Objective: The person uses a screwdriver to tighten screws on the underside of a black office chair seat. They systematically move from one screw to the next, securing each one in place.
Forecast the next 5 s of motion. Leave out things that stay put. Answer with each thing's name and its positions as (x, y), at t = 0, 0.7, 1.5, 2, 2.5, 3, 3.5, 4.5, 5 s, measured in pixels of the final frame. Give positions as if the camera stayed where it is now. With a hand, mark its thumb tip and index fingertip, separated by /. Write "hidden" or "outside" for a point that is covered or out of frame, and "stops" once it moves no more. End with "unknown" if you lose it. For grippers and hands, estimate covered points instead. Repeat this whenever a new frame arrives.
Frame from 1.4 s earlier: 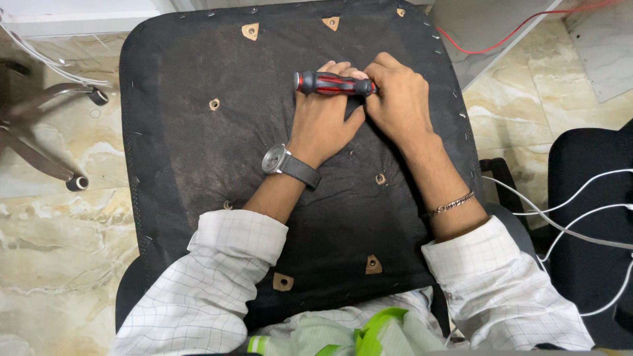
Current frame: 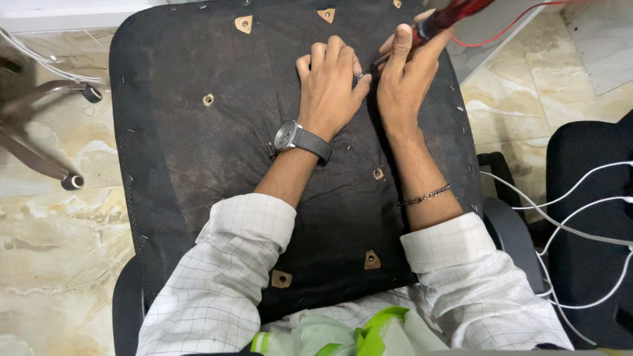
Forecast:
red and black screwdriver: (437, 23) (400, 17) (378, 24) (376, 30) (391, 30) (390, 27) (381, 31) (394, 35) (396, 29)
left hand: (368, 79)/(355, 68) (361, 84)/(359, 73) (362, 80)/(359, 63) (360, 78)/(358, 66) (365, 80)/(362, 71) (363, 82)/(362, 71) (357, 80)/(357, 64) (352, 78)/(356, 69) (351, 80)/(354, 67)
right hand: (404, 30)/(425, 14) (376, 37)/(374, 46) (360, 49)/(369, 57) (358, 54)/(365, 56) (366, 49)/(376, 55) (367, 49)/(372, 54) (362, 55)/(368, 60) (364, 55)/(375, 58) (368, 55)/(368, 54)

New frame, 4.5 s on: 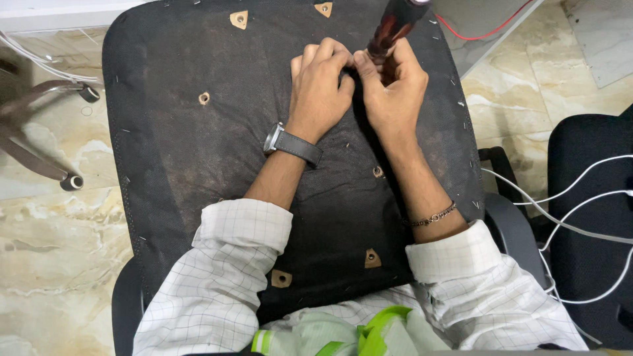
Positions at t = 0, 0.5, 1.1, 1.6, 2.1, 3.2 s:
red and black screwdriver: (390, 32) (391, 25) (398, 20) (412, 18) (409, 21) (391, 19)
left hand: (348, 76)/(352, 67) (347, 78)/(350, 64) (350, 78)/(353, 68) (351, 78)/(352, 68) (356, 81)/(353, 68) (361, 75)/(353, 65)
right hand: (360, 52)/(371, 55) (364, 52)/(363, 51) (372, 47)/(368, 49) (375, 44)/(364, 40) (368, 48)/(377, 53) (374, 46)/(365, 49)

